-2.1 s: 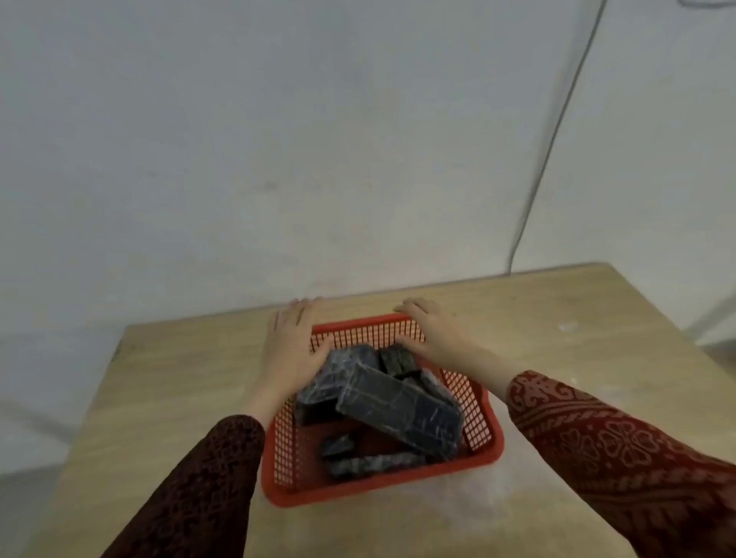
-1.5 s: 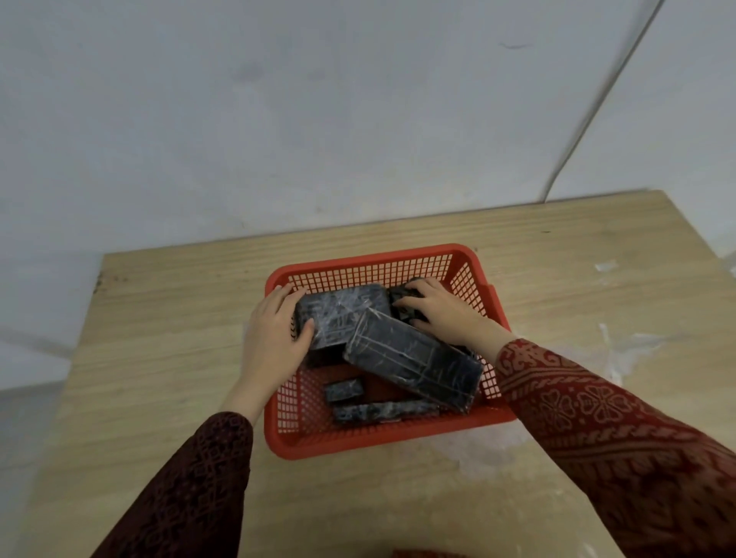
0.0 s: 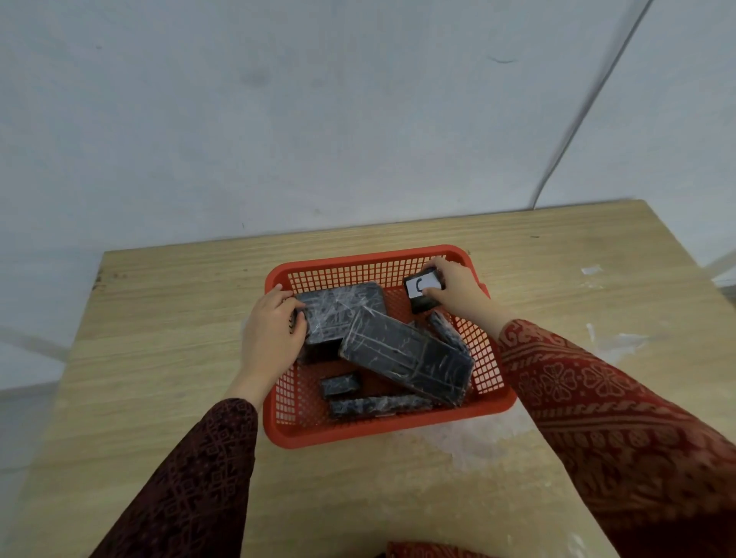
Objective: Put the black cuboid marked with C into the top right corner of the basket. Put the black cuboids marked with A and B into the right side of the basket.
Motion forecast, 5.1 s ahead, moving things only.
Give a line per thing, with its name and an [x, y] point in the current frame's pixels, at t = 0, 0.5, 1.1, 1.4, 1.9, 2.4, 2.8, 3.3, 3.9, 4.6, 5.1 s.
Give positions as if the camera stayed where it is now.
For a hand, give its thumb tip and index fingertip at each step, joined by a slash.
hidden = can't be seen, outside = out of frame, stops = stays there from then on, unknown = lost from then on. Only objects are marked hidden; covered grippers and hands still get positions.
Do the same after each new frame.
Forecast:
long flat black strip marked A: [406, 356] [406, 356] [393, 351] [410, 322] [549, 381] stops
slim black cuboid marked A: [447, 330] [447, 330] [447, 330] [447, 330] [447, 330] [447, 330] [436, 329] [428, 325] [425, 323] [418, 328] [431, 336]
left hand: [300, 316]/[304, 311] [299, 315]/[304, 311] [301, 313]/[304, 312] [322, 332]/[322, 327] [389, 406]/[376, 387] [388, 405]/[381, 407] stops
right hand: [427, 292]/[424, 272] [422, 301]/[429, 289] [401, 401]/[400, 320] [423, 369]/[440, 298] [530, 396]/[567, 367] [473, 323]/[476, 299] [445, 340]/[440, 316] [426, 333]/[434, 324] [435, 327]/[427, 308] [439, 327]/[420, 309] [441, 369]/[440, 343]

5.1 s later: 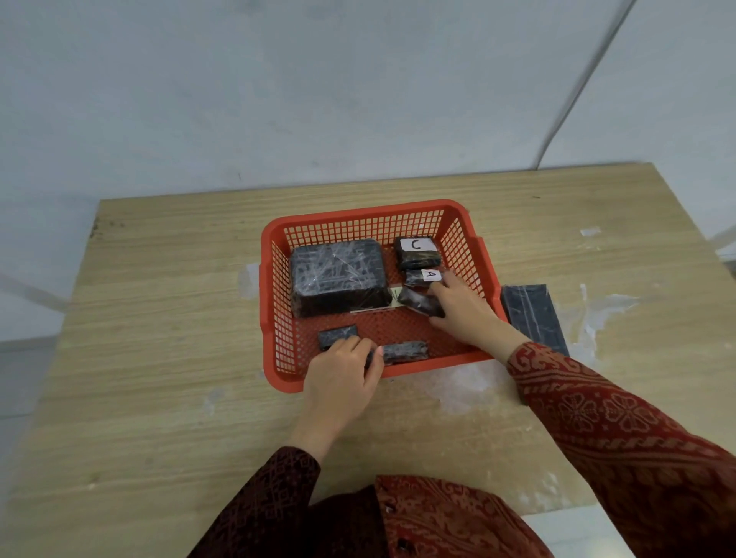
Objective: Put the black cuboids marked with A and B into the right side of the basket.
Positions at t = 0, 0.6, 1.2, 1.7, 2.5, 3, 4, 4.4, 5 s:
thin black bar marked B: [393, 352] [393, 352] [370, 356] [396, 324] [424, 312] [422, 346] [418, 353] stops
tiny black cuboid marked A: [337, 335] [337, 335] [347, 336] [339, 336] [340, 336] [340, 336] [341, 325] [420, 295] [441, 324]
left hand: [377, 346]/[372, 355] [378, 346]/[372, 352] [343, 341]/[348, 334] [330, 347]/[327, 326] [328, 346]/[331, 345] [329, 346]/[332, 348] [328, 349]/[331, 358] stops
right hand: [433, 321]/[433, 296] [434, 297]/[426, 274] [393, 361]/[384, 339] [403, 324]/[406, 323] [432, 320]/[425, 311] [434, 334]/[429, 334] [348, 333]/[339, 319] [428, 291]/[408, 290] [445, 312]/[427, 306]

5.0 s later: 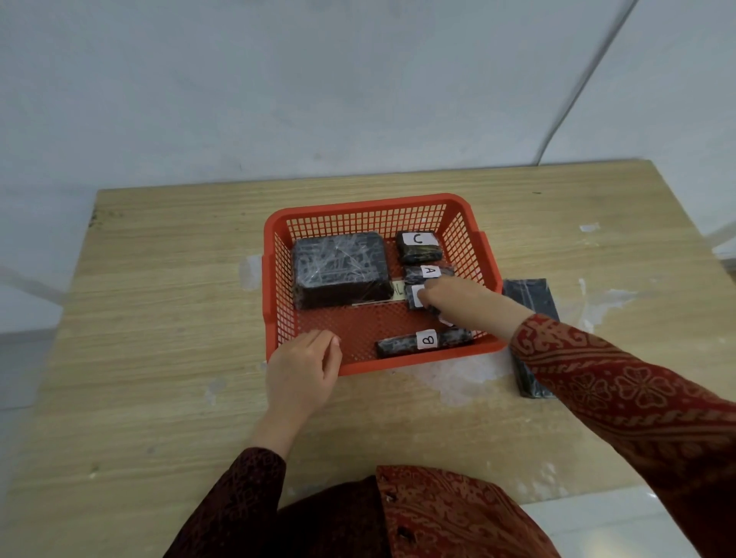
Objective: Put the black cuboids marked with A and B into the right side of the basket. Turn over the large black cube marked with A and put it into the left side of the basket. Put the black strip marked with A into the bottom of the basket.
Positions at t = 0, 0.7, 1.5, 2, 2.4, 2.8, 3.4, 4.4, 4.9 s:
long flat black strip marked A: [532, 328] [532, 328] [532, 328] [532, 328] [532, 328] [532, 328] [532, 328] [568, 334] [609, 330]
large black box marked A: [342, 269] [342, 269] [357, 264] [372, 283] [364, 290] [349, 306] [367, 262] [339, 255] [339, 255]
left hand: [332, 340]/[335, 348] [334, 340]/[336, 350] [322, 268]/[307, 254] [346, 296]/[313, 248] [331, 282]/[300, 245] [347, 252]/[329, 236] [326, 285]/[303, 270] [468, 279]/[471, 243] [535, 309]/[573, 302]
right hand: [446, 306]/[429, 299] [441, 320]/[425, 303] [391, 303]/[395, 243] [401, 276]/[402, 243] [400, 276]/[394, 263] [381, 280]/[380, 231] [406, 257]/[410, 259] [533, 381]/[554, 362] [572, 373]/[590, 361]

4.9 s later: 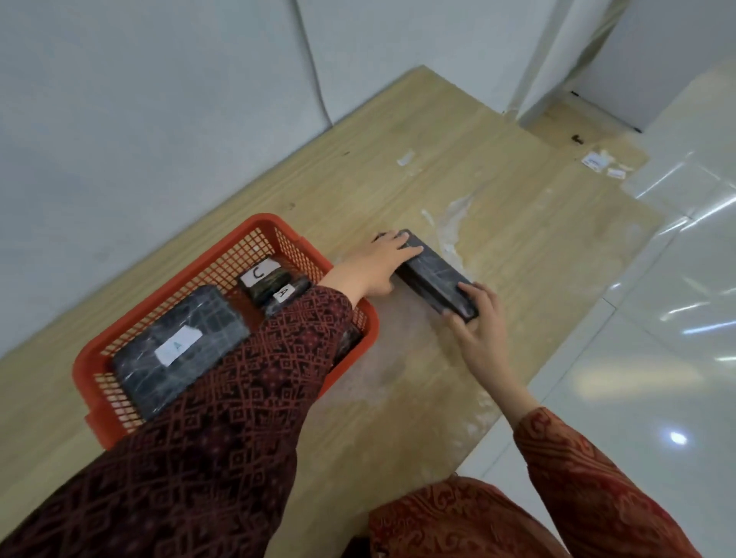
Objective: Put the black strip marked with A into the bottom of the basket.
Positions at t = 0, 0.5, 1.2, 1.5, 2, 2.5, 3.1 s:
long flat black strip marked A: [430, 277] [322, 285] [214, 395] [222, 399] [229, 397] [233, 391] [239, 395]
left hand: [391, 272]/[417, 243] [297, 276]/[280, 257] [227, 429]/[159, 391] [231, 438]/[166, 404] [234, 438]/[180, 402] [232, 431]/[196, 401] [199, 416]/[190, 401]
right hand: [447, 309]/[456, 287] [411, 215]/[386, 228] [254, 338]/[265, 319] [257, 350]/[269, 330] [259, 360]/[269, 329] [276, 367]/[266, 343] [239, 354]/[222, 333]

